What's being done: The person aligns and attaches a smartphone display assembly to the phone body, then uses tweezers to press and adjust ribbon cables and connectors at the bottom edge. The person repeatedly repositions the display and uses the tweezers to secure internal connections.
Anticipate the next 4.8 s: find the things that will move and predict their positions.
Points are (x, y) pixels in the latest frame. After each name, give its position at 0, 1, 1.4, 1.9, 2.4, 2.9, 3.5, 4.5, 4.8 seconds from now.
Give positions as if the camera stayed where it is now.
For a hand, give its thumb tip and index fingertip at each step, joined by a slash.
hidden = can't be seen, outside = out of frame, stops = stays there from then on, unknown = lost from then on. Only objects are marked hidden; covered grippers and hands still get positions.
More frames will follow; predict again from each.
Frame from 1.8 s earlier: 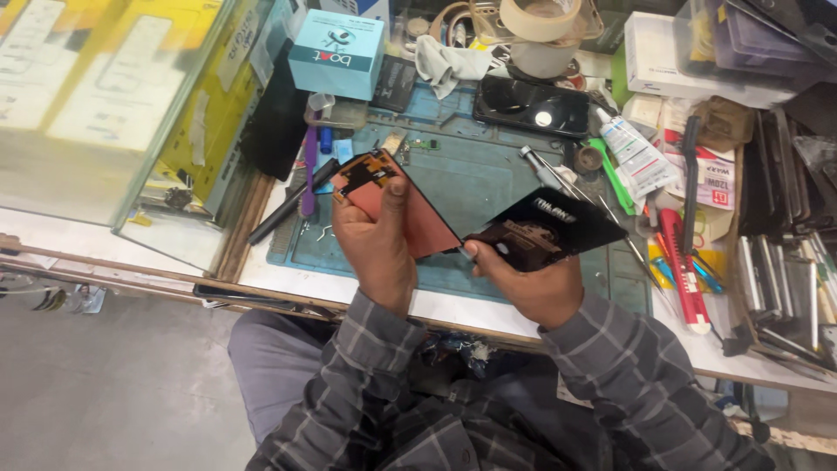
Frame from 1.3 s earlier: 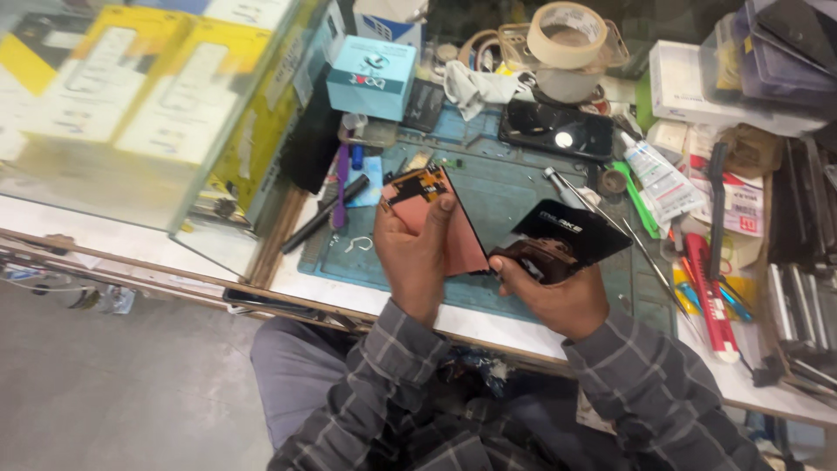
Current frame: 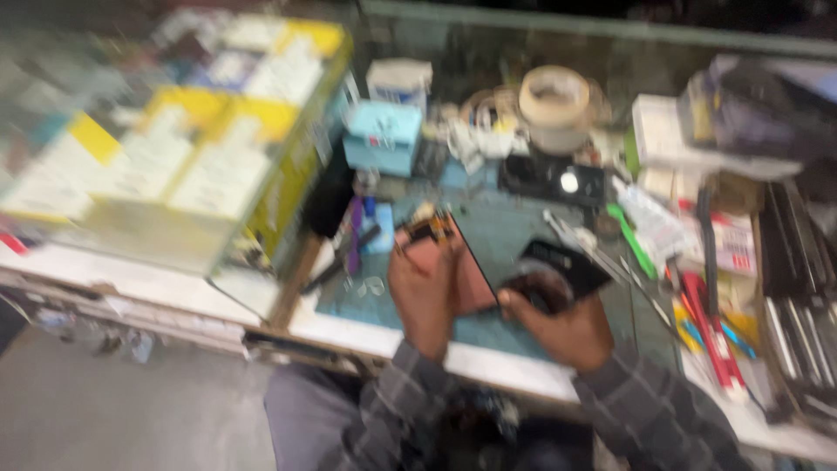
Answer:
copper-backed phone display assembly: (447, 266) (469, 242) (466, 242) (465, 242) (464, 239) (461, 243) (471, 249) stops
black printed screen protector sheet: (555, 277) (590, 252) (589, 251) (588, 248) (589, 240) stops
left hand: (457, 241)/(438, 229) (502, 274)/(501, 266) (506, 277)/(502, 267) (506, 278)/(503, 270) (506, 276)/(502, 269) (494, 269)/(495, 266) (510, 283)/(512, 279) (498, 273)/(499, 266) (497, 272)/(498, 266)
right hand: (504, 299)/(509, 287) (522, 285)/(525, 281) (521, 284)/(522, 285) (524, 284)/(522, 282) (524, 286)/(522, 284) (523, 289)/(527, 287) (528, 282)/(531, 280) (521, 279)/(522, 284) (522, 283)/(524, 282)

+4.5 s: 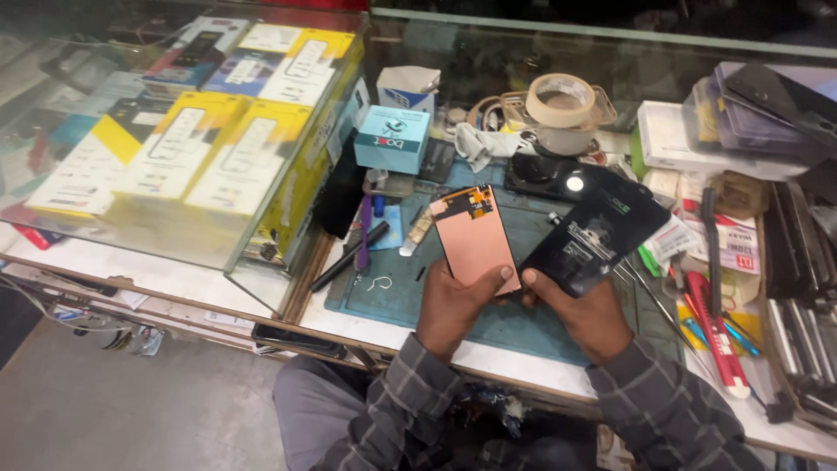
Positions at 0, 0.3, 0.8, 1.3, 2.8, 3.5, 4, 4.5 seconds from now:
copper-backed phone display assembly: (473, 241) (475, 243) (475, 241) (470, 246) (476, 245) (488, 253) (498, 261) (491, 261)
black printed screen protector sheet: (595, 235) (596, 239) (598, 250) (594, 257) (602, 243) (602, 249) (611, 238) (601, 234)
left hand: (505, 269)/(506, 263) (504, 269)/(505, 262) (509, 269)/(463, 228) (513, 279)/(469, 227) (501, 276)/(469, 229) (509, 285)/(483, 232) (517, 296)/(493, 238) (510, 283)/(491, 243)
right hand: (528, 276)/(529, 280) (529, 279)/(531, 279) (526, 282)/(527, 275) (522, 293)/(521, 283) (531, 279)/(536, 274) (533, 272)/(539, 269) (540, 266)/(547, 263) (535, 269)/(538, 270)

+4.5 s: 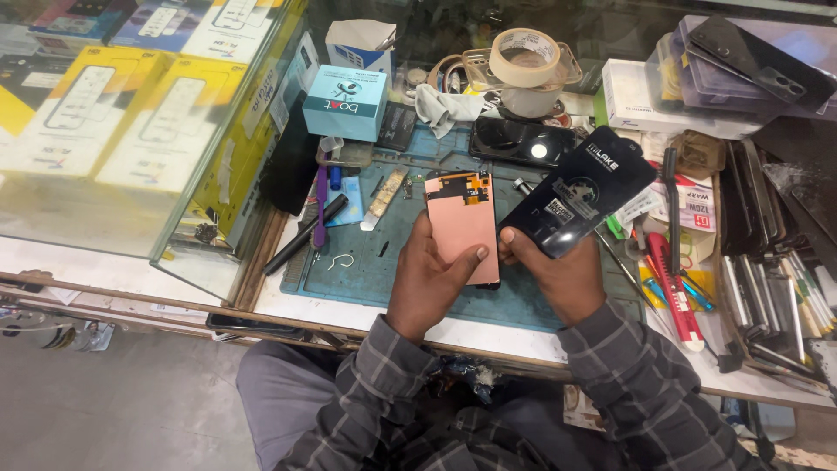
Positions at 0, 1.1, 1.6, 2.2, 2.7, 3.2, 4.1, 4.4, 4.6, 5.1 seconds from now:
copper-backed phone display assembly: (462, 228) (456, 249) (441, 242) (422, 232) (430, 221) (456, 216) (447, 217) stops
black printed screen protector sheet: (578, 194) hidden hidden (521, 200) stops
left hand: (482, 250)/(461, 208) (449, 251)/(445, 220) unknown

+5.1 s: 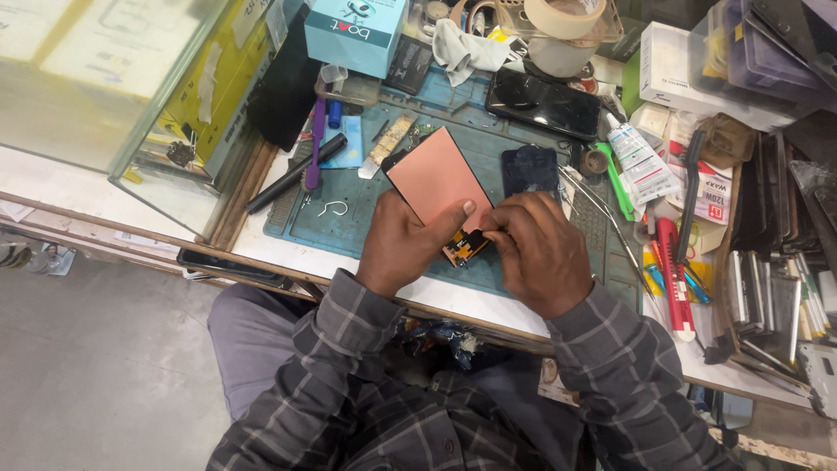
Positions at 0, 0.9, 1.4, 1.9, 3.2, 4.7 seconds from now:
left hand: (468, 204)/(459, 223) (467, 204)/(468, 213) (467, 206)/(465, 220) (457, 198)/(458, 202) (467, 207)/(464, 220) (464, 205)/(458, 223)
right hand: (486, 230)/(492, 222) (479, 238)/(483, 227) (479, 239)/(483, 228) (488, 239)/(485, 208) (480, 246)/(485, 237) (479, 251)/(478, 230)

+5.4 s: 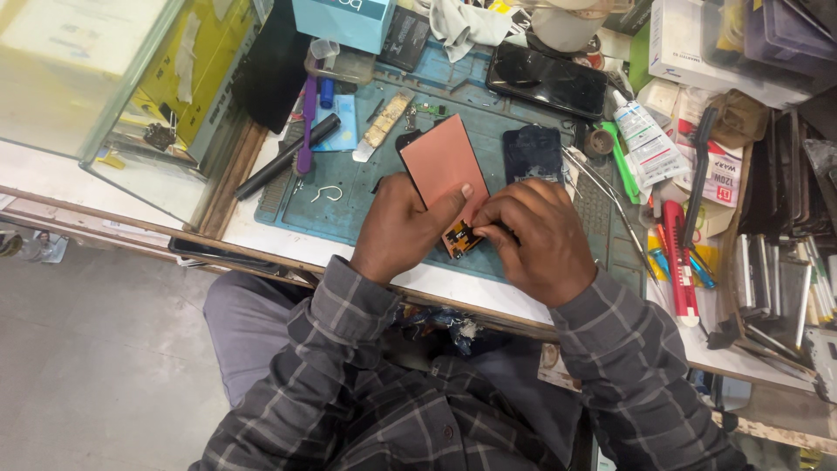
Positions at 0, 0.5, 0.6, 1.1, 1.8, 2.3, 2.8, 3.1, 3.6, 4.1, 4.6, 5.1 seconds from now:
copper-backed phone display assembly: (446, 183) (435, 172) (428, 168) (423, 166) (447, 171) (455, 188) (455, 192) (449, 188) stops
metal tweezers: (591, 175) (591, 175) (591, 175) (591, 175) (679, 150) (495, 225) (492, 233) (489, 233) stops
left hand: (466, 189)/(458, 206) (455, 176)/(452, 194) (448, 169)/(446, 185) (439, 163)/(435, 165) (455, 176)/(455, 162) (446, 171)/(460, 172) (447, 172)/(452, 181) (441, 168)/(454, 172) stops
right hand: (478, 230)/(484, 222) (503, 209)/(514, 183) (553, 171)/(561, 152) (602, 172)/(619, 160) (679, 139)/(671, 134) (501, 236)/(493, 215) (490, 244)/(488, 228) (481, 244)/(478, 228) (485, 239)/(478, 218) (488, 239)/(488, 221) (481, 239)/(477, 221) (479, 240)/(476, 219)

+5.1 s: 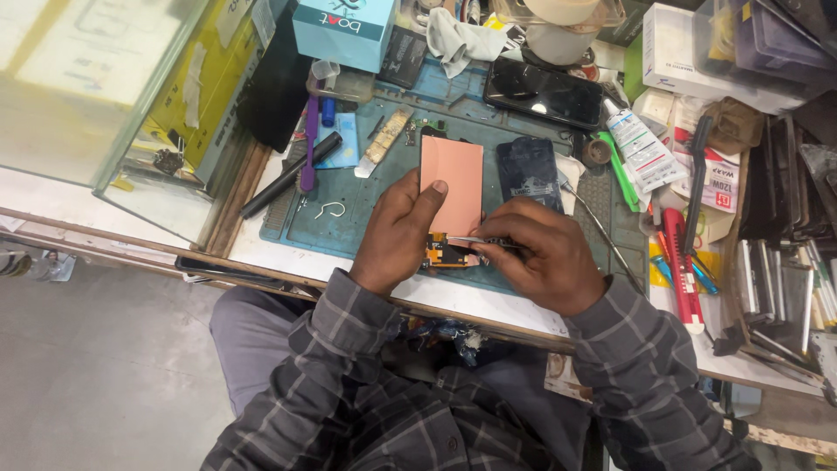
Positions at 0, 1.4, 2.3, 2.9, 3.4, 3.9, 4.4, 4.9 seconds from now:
copper-backed phone display assembly: (451, 200) (454, 206) (453, 208) (459, 210) (465, 217) (462, 216) (447, 204) (453, 183)
metal tweezers: (492, 241) (489, 244) (487, 247) (479, 248) (472, 256) (471, 258) (493, 236) (469, 262)
left hand: (442, 181)/(456, 180) (443, 189)/(460, 181) (441, 190)/(461, 178) (444, 194)/(465, 179) (452, 196)/(472, 187) (451, 195)/(471, 185) (434, 182)/(453, 165) (446, 183)/(455, 181)
right hand: (482, 252)/(479, 232) (498, 251)/(497, 254) (494, 256)/(495, 252) (488, 252)/(501, 257) (480, 263)/(481, 263) (481, 265)/(484, 258) (493, 245)/(508, 235) (476, 253)/(453, 221)

